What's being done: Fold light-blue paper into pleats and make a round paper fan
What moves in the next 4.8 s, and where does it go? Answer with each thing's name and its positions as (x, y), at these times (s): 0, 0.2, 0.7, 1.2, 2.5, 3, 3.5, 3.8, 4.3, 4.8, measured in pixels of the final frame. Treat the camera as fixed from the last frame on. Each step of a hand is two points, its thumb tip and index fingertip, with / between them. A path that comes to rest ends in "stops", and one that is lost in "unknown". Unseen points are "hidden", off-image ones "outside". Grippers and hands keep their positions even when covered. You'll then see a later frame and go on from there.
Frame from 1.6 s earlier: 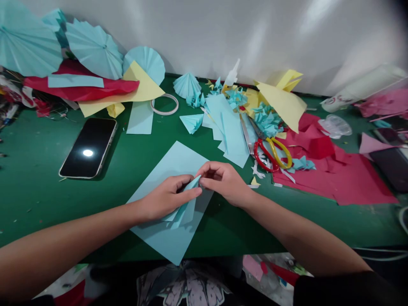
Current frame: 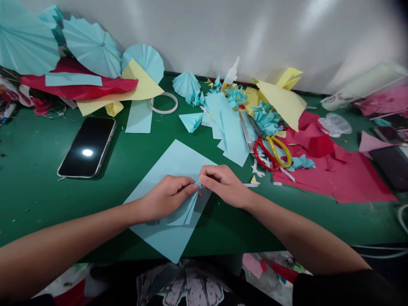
small pleated light-blue paper: (186, 208) (187, 211) (196, 177) (197, 164) stops
left hand: (198, 186)/(186, 199) (198, 189)/(194, 202) (189, 169)/(188, 170) (187, 177)/(191, 179) (187, 189)/(195, 186) (188, 190)/(197, 187) (186, 192)/(203, 179) (186, 191)/(201, 182) (185, 191)/(201, 183) (186, 194)/(202, 188)
right hand: (195, 177)/(203, 189) (194, 186)/(206, 197) (200, 180)/(203, 174) (206, 168)/(205, 173) (204, 168)/(208, 166) (202, 162)/(206, 165) stops

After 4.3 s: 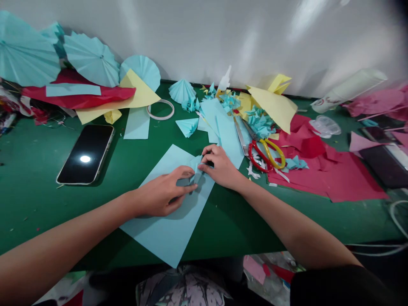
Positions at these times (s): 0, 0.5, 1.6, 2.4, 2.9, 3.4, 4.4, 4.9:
left hand: (183, 195)/(198, 186) (183, 197)/(199, 191) (184, 196)/(198, 187) (188, 201)/(200, 188) (186, 201)/(200, 188) (186, 199)/(198, 187) (187, 201)/(190, 196) (186, 199)/(187, 198)
right hand: (198, 165)/(202, 168) (198, 163)/(202, 168) (197, 163)/(202, 165) (196, 170)/(203, 165) (202, 163)/(205, 161) (193, 173)/(201, 158) (195, 169)/(201, 154) (200, 163)/(202, 156)

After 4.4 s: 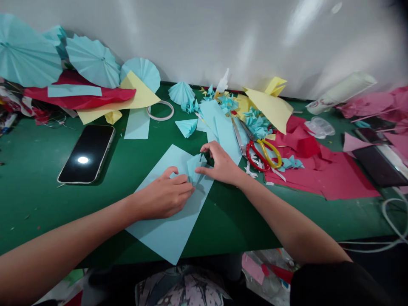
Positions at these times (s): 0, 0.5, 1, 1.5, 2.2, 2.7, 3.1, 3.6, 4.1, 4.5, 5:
small pleated light-blue paper: (195, 167) (195, 170) (196, 173) (198, 176) (197, 177) (197, 173) (198, 172) stops
left hand: (187, 199)/(189, 195) (185, 198)/(186, 197) (184, 198)/(190, 195) (183, 194)/(196, 187) (184, 195)/(195, 190) (187, 193)/(198, 185) (183, 198)/(194, 191) (185, 198)/(190, 196) stops
right hand: (195, 168)/(200, 154) (199, 162)/(201, 156) (199, 166)/(192, 168) (198, 176)/(198, 177) (201, 173)/(198, 182) (207, 173)/(199, 184) (205, 174)/(199, 181) (211, 176)/(204, 179) (211, 174)/(205, 175) (209, 170)/(208, 171) (205, 170)/(209, 165)

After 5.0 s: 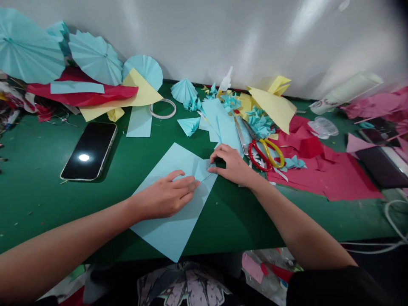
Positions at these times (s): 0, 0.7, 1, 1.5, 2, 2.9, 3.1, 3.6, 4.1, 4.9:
left hand: (187, 196)/(191, 193) (190, 197)/(197, 191) (190, 199)/(195, 197) (188, 199)/(192, 198) (189, 201)/(195, 197) (190, 198)/(188, 199) (193, 200)/(189, 199) (191, 200)/(189, 202) (188, 204)/(188, 204) (192, 202)/(185, 206)
right hand: (207, 169)/(211, 164) (209, 167)/(206, 166) (207, 168)/(204, 166) (196, 166)/(202, 167) (194, 168)/(202, 168) (202, 170)/(208, 170) (203, 170)/(209, 170) (202, 171)/(208, 170) (202, 172)/(208, 171) (202, 169)/(212, 172)

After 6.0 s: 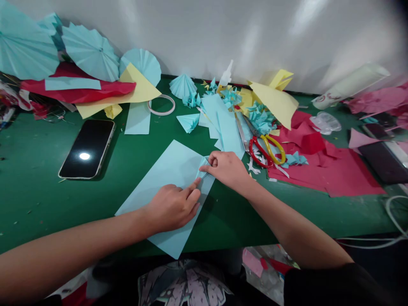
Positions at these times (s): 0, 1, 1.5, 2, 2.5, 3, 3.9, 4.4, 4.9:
left hand: (196, 203)/(194, 195) (196, 205)/(191, 200) (196, 204)/(192, 199) (193, 202)/(188, 205) (193, 206)/(189, 204) (190, 198)/(188, 200) (190, 190)/(194, 183) (190, 193)/(189, 193) (190, 193)/(193, 189)
right hand: (199, 166)/(212, 168) (201, 155)/(209, 159) (200, 170)/(205, 160) (208, 165)/(211, 158) (199, 163)/(209, 159) (203, 158)/(208, 156) (201, 174)/(201, 176) (201, 171)/(201, 176) (196, 170)/(201, 173)

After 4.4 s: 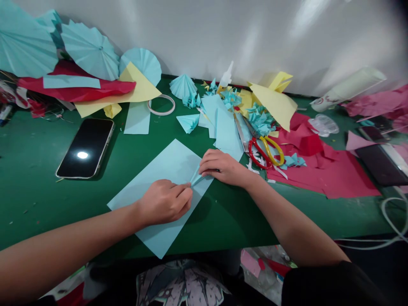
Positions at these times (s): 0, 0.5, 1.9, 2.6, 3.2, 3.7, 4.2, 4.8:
left hand: (190, 194)/(188, 194) (190, 194)/(193, 190) (191, 197)/(191, 191) (186, 191)/(195, 186) (184, 199)/(190, 188) (183, 197)/(185, 191) (184, 190)/(193, 185) (185, 189)/(194, 184)
right hand: (200, 172)/(200, 177) (195, 171)/(200, 173) (197, 166)/(203, 167) (202, 163)/(209, 163) (201, 168)/(207, 165) (203, 175)/(206, 166) (204, 176)/(201, 173) (206, 164)/(200, 165)

